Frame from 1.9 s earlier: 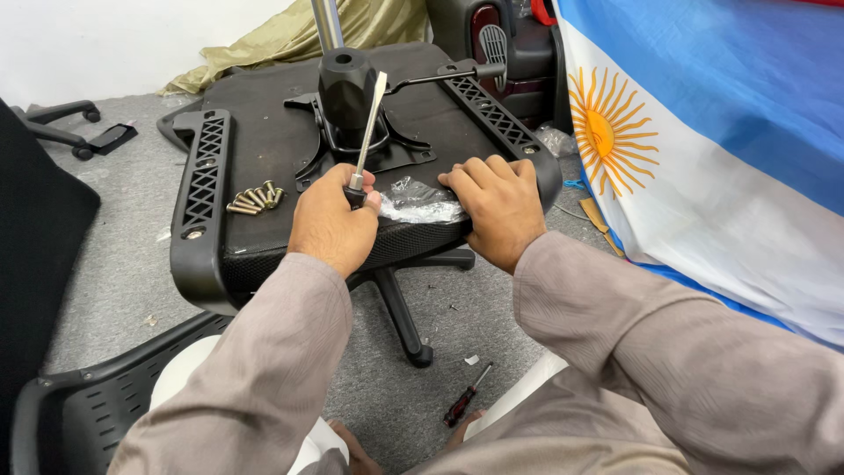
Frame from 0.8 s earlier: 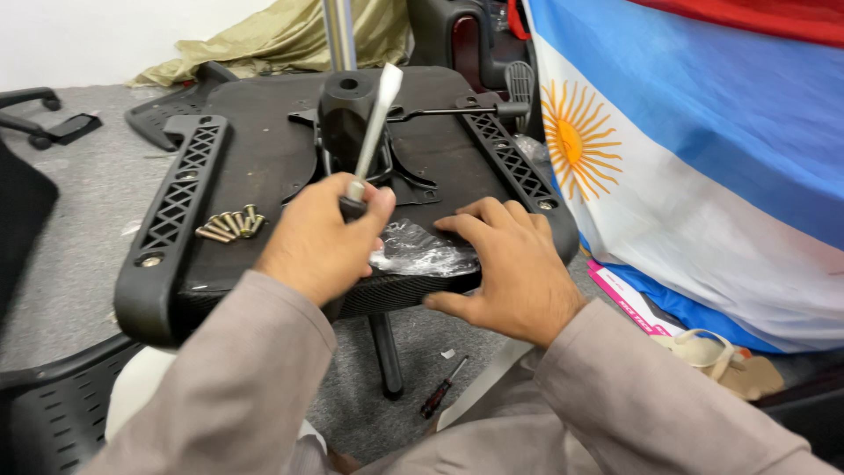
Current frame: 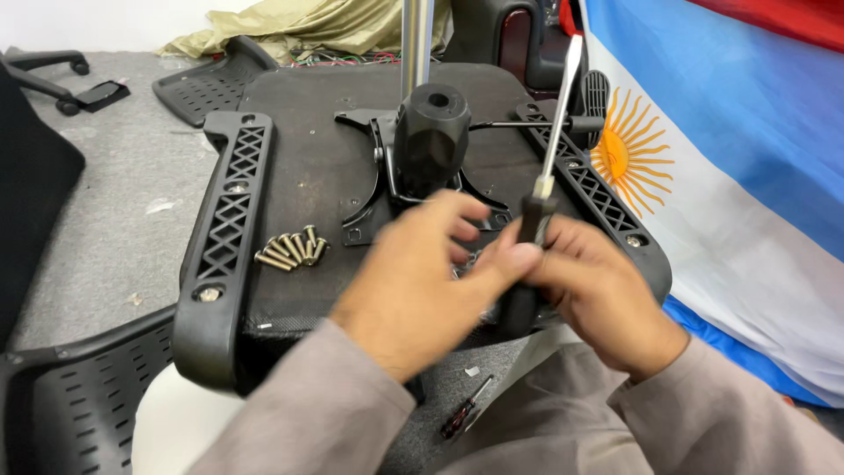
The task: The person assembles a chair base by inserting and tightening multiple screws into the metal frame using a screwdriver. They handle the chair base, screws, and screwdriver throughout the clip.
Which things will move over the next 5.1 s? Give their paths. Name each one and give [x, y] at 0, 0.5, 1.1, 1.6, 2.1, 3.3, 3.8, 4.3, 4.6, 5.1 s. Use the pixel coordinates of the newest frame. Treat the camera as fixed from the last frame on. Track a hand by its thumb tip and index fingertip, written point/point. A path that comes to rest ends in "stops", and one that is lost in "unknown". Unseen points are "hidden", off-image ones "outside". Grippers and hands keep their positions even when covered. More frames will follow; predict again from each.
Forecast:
black-handled flathead screwdriver: [542, 191] [530, 151] [512, 175] [509, 177] [524, 149] [506, 162] [528, 148] [519, 155] [519, 156] [542, 142]
black metal chair tilt mechanism: [427, 156] [427, 147] [424, 146] [421, 142] [420, 140] [413, 121] [412, 123] [413, 120] [419, 120] [421, 127]
left hand: [525, 262]/[485, 229] [395, 236]/[359, 176] [382, 222]/[356, 183] [381, 217]/[351, 189] [401, 204]/[365, 152] [436, 133]/[399, 82] [438, 133]/[402, 84] [441, 136]/[403, 82] [443, 137]/[408, 92] [402, 206]/[358, 125]
right hand: [527, 260]/[506, 256] [499, 226]/[509, 175] [489, 215]/[528, 198] [486, 208]/[529, 206] [509, 185]/[512, 182] [516, 204]/[529, 198] [524, 193]/[539, 188] [519, 194]/[534, 183] [519, 197]/[533, 184] [528, 165]/[534, 149]

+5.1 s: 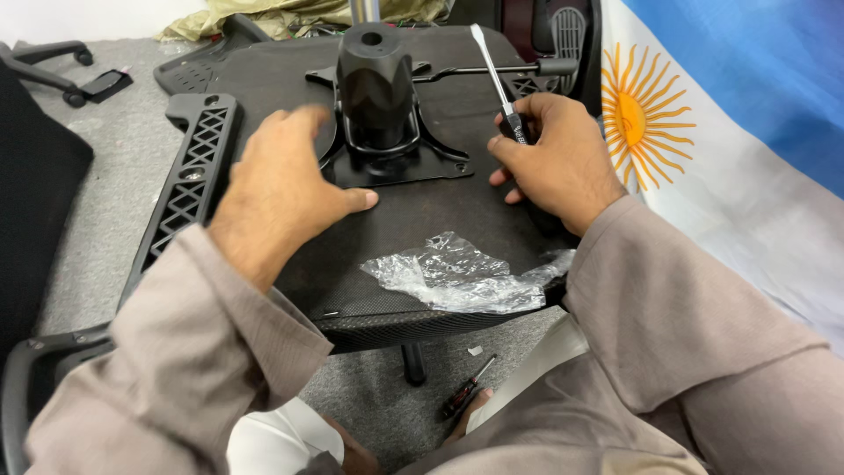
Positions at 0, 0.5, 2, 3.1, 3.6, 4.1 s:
black-handled flathead screwdriver: [510, 116] [476, 133] [472, 138] [472, 133] [472, 121] [472, 119]
left hand: [365, 195]/[310, 111] [325, 206]/[289, 184] [303, 194]/[297, 178] [312, 193]/[290, 183] [372, 172]/[322, 122] [386, 155]/[358, 119]
right hand: [496, 143]/[503, 125] [465, 179]/[464, 149] [465, 177]/[467, 151] [463, 177]/[461, 148] [458, 158]/[468, 138] [462, 157]/[473, 135]

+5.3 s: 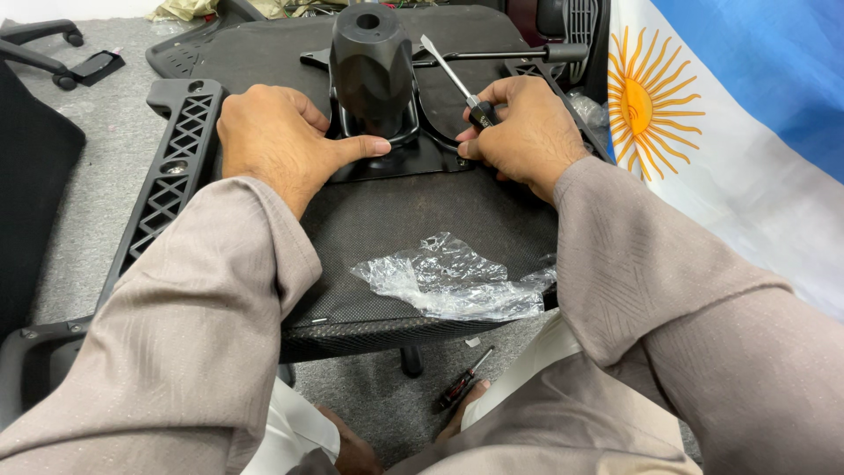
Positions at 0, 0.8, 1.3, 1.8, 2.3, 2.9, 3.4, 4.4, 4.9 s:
left hand: [380, 152]/[316, 132] [379, 153]/[315, 135] [376, 154]/[327, 118] [347, 157]/[317, 114] [302, 193]/[289, 156] [309, 185]/[295, 159] [310, 185]/[296, 157] [309, 187]/[294, 162] [306, 189]/[291, 165]

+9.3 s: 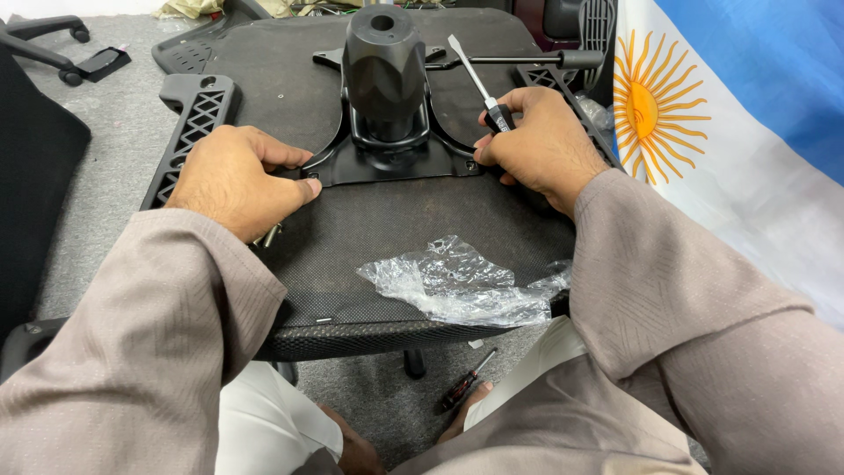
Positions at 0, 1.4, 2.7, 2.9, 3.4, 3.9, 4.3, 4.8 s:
black-handled flathead screwdriver: [493, 108] [495, 110] [498, 109] [497, 108] [475, 131] [418, 221] [419, 239] [407, 236]
short metal screw: [272, 236] [272, 236] [272, 236] [272, 236] [272, 236] [268, 230] [283, 220] [307, 210]
left hand: [313, 188]/[305, 162] [314, 189]/[303, 162] [316, 190]/[302, 162] [314, 189]/[301, 163] [242, 188]/[249, 167] [274, 240]/[260, 222] [282, 224]/[284, 206] [229, 192]/[228, 157]
right hand: [483, 155]/[486, 125] [483, 155]/[487, 128] [481, 150]/[489, 124] [483, 152]/[489, 125] [450, 163]/[465, 149] [407, 257]/[413, 208] [411, 277]/[420, 229] [395, 264]/[408, 220]

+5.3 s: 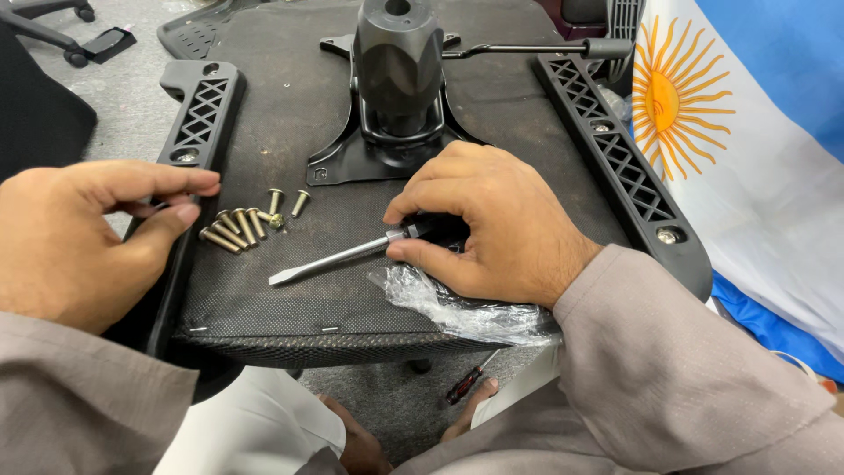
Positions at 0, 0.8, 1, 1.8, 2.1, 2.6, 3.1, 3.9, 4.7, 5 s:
long metal screw: [245, 227] [290, 231] [293, 200] [332, 202] [314, 214] [410, 149] [489, 142] [481, 148] [474, 146] [475, 145]
left hand: [202, 209]/[212, 184] [276, 227]/[266, 218] [273, 194]/[268, 180] [320, 195]/[325, 174] [299, 198]/[300, 183] [408, 150]/[410, 120] [483, 156]/[486, 130] [466, 172]/[466, 157] [465, 172]/[468, 156] [469, 165]/[465, 158]
right hand: [395, 255]/[398, 222] [399, 243]/[401, 222] [405, 234]/[403, 218] [406, 218]/[402, 198] [406, 218]/[402, 198] [476, 146]/[474, 130] [491, 137]/[485, 135] [480, 146]/[469, 127] [463, 158]/[485, 148] [472, 148]/[459, 137]

